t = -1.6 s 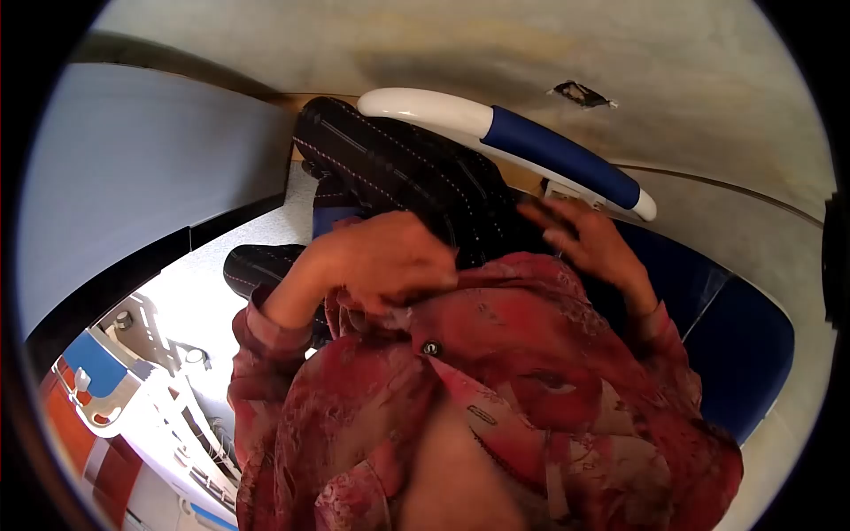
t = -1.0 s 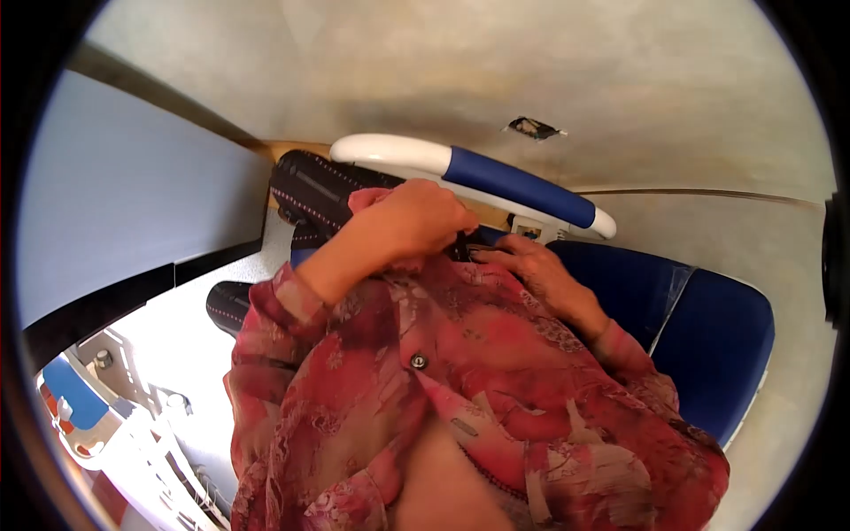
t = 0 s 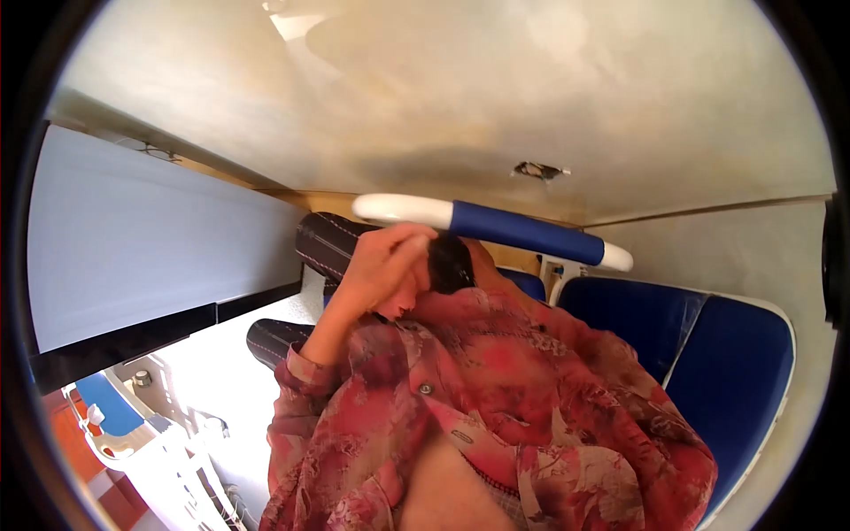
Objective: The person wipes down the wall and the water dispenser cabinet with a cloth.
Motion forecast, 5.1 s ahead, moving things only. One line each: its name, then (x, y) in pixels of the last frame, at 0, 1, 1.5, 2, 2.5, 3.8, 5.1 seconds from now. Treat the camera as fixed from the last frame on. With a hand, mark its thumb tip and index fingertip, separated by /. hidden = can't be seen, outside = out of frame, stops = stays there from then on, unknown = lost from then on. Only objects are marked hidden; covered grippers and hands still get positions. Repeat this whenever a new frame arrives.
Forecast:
pink cleaning cloth: (404, 289) (318, 24) hidden hidden hidden (329, 66) hidden
left hand: (422, 242)/(430, 238) (401, 46)/(410, 25) unknown
right hand: (431, 261)/(416, 237) (482, 297)/(459, 280) (401, 244)/(372, 214) (410, 241)/(377, 210) (411, 244)/(375, 213) (385, 234)/(356, 208) unknown

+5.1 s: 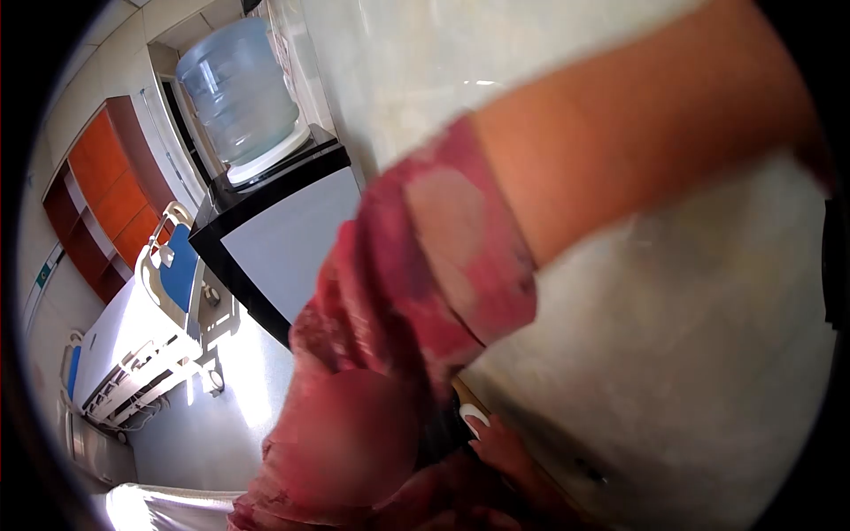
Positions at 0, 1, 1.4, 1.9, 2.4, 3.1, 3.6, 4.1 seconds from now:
pink cleaning cloth: hidden (570, 213) (530, 240) (488, 267) (455, 287) (407, 171) (370, 84) outside

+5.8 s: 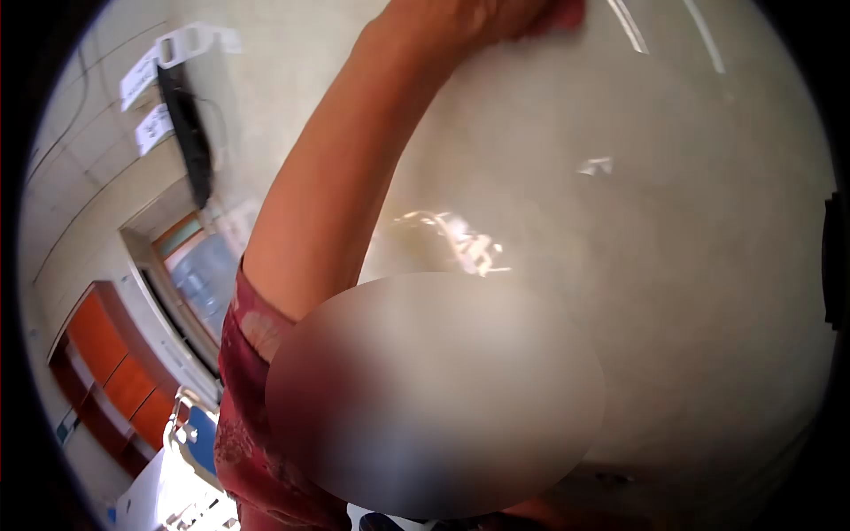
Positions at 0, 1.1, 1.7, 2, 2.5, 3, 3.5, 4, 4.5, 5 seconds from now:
pink cleaning cloth: (558, 16) (548, 387) (578, 484) (486, 444) (395, 396) (407, 413) (433, 426) (471, 440) (348, 358) (289, 323)
left hand: outside (585, 453)/(609, 437) (549, 486)/(561, 484) (480, 445)/(487, 430) (399, 391)/(385, 382) (406, 403)/(404, 396) (441, 415)/(425, 408) (448, 420)/(453, 418) (362, 352)/(345, 338) (302, 332)/(305, 316)
right hand: (488, 502)/(486, 489) (471, 490)/(474, 485) (467, 486)/(469, 477) (462, 478)/(463, 467) (462, 492)/(450, 476) (461, 496)/(448, 480) (457, 494)/(450, 480) (476, 496)/(470, 486) (463, 492)/(455, 475) (463, 493)/(456, 476)

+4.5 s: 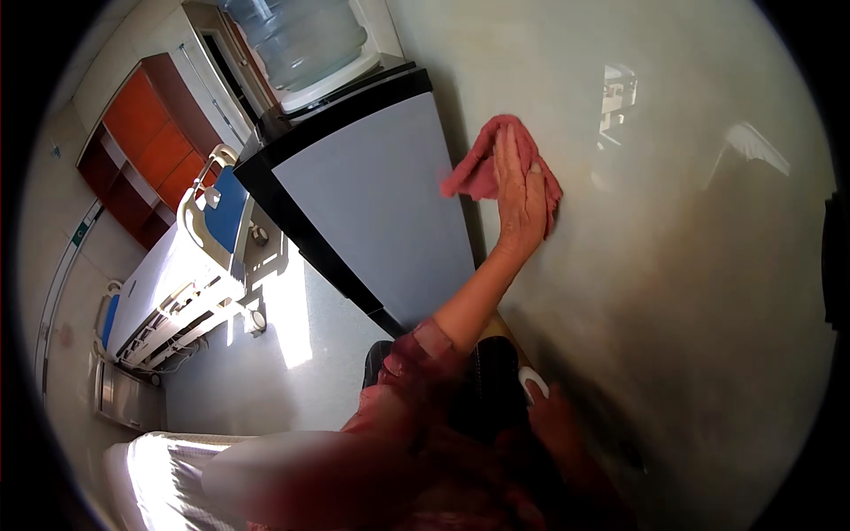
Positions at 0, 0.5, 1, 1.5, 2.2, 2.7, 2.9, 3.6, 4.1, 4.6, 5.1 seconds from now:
pink cleaning cloth: (502, 167) (422, 68) (431, 199) (442, 270) (356, 200) (406, 302) (414, 312) (441, 325) (512, 280) (564, 229) (590, 346)
left hand: (535, 171)/(508, 132) (437, 92)/(464, 67) (437, 226)/(458, 210) (441, 293)/(450, 286) (356, 230)/(378, 216) (406, 321)/(416, 307) (413, 331)/(421, 319) (452, 334)/(456, 323) (520, 274)/(513, 266) (579, 250)/(571, 208) (598, 343)/(586, 311)

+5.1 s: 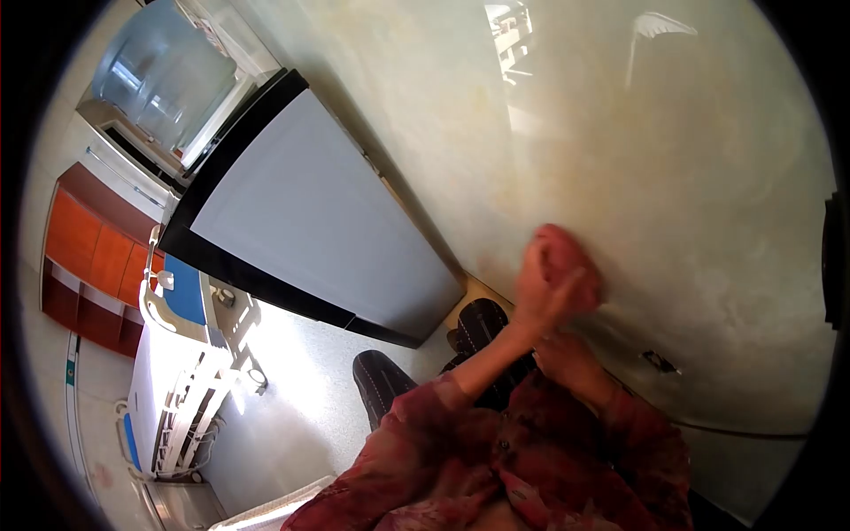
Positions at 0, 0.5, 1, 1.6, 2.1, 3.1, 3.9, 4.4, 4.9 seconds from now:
pink cleaning cloth: (566, 269) (449, 117) outside (274, 57) (184, 171) (186, 154) (174, 190) (143, 244) (204, 289)
left hand: (573, 264)/(546, 237) (499, 130)/(444, 86) (482, 31)/outside (270, 59)/(269, 61) (181, 161)/(185, 143) (182, 157)/(180, 164) (172, 176)/(177, 179) (138, 239)/(153, 234) (225, 283)/(207, 277)
right hand: (539, 351)/(526, 330) (537, 357)/(527, 332) (535, 358)/(526, 334) (529, 361)/(519, 332) (528, 361)/(516, 333) (514, 358)/(506, 334) (499, 360)/(493, 332) (515, 364)/(499, 339) (515, 363)/(498, 337)

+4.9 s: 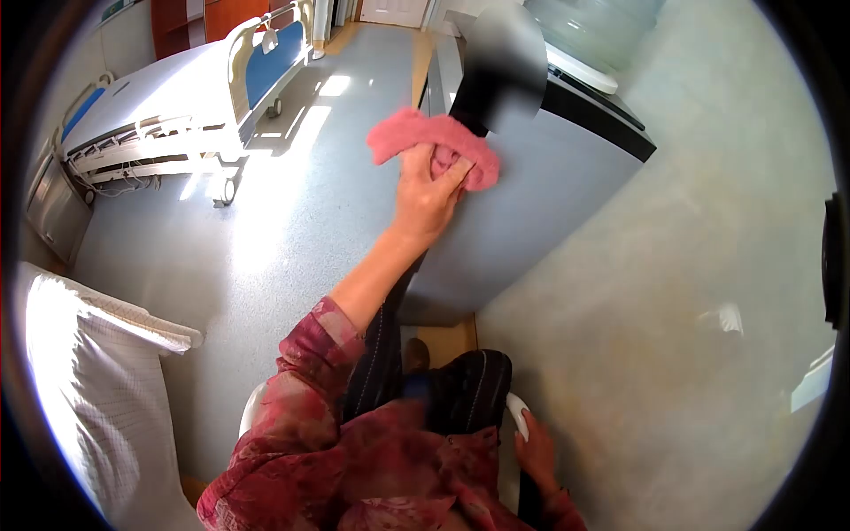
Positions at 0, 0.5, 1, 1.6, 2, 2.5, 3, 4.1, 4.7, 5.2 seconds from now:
pink cleaning cloth: (436, 146) (430, 248) (499, 173) (413, 285) (462, 257) (689, 150) (640, 293) (626, 378) (568, 400) (534, 380)
left hand: (458, 172)/(471, 153) (432, 273)/(448, 255) (482, 198)/(489, 163) (422, 297)/(423, 291) (446, 268)/(462, 258) (694, 175)/(702, 156) (654, 311)/(646, 271) (620, 396)/(631, 380) (564, 403)/(575, 401) (538, 365)/(543, 368)
right hand: (518, 435)/(527, 410) (518, 434)/(526, 410) (518, 430)/(525, 406) (521, 430)/(528, 406) (524, 435)/(534, 412) (530, 439)/(540, 415) (527, 440)/(537, 417) (536, 440)/(546, 424) (537, 441)/(548, 424) (530, 438)/(541, 417)

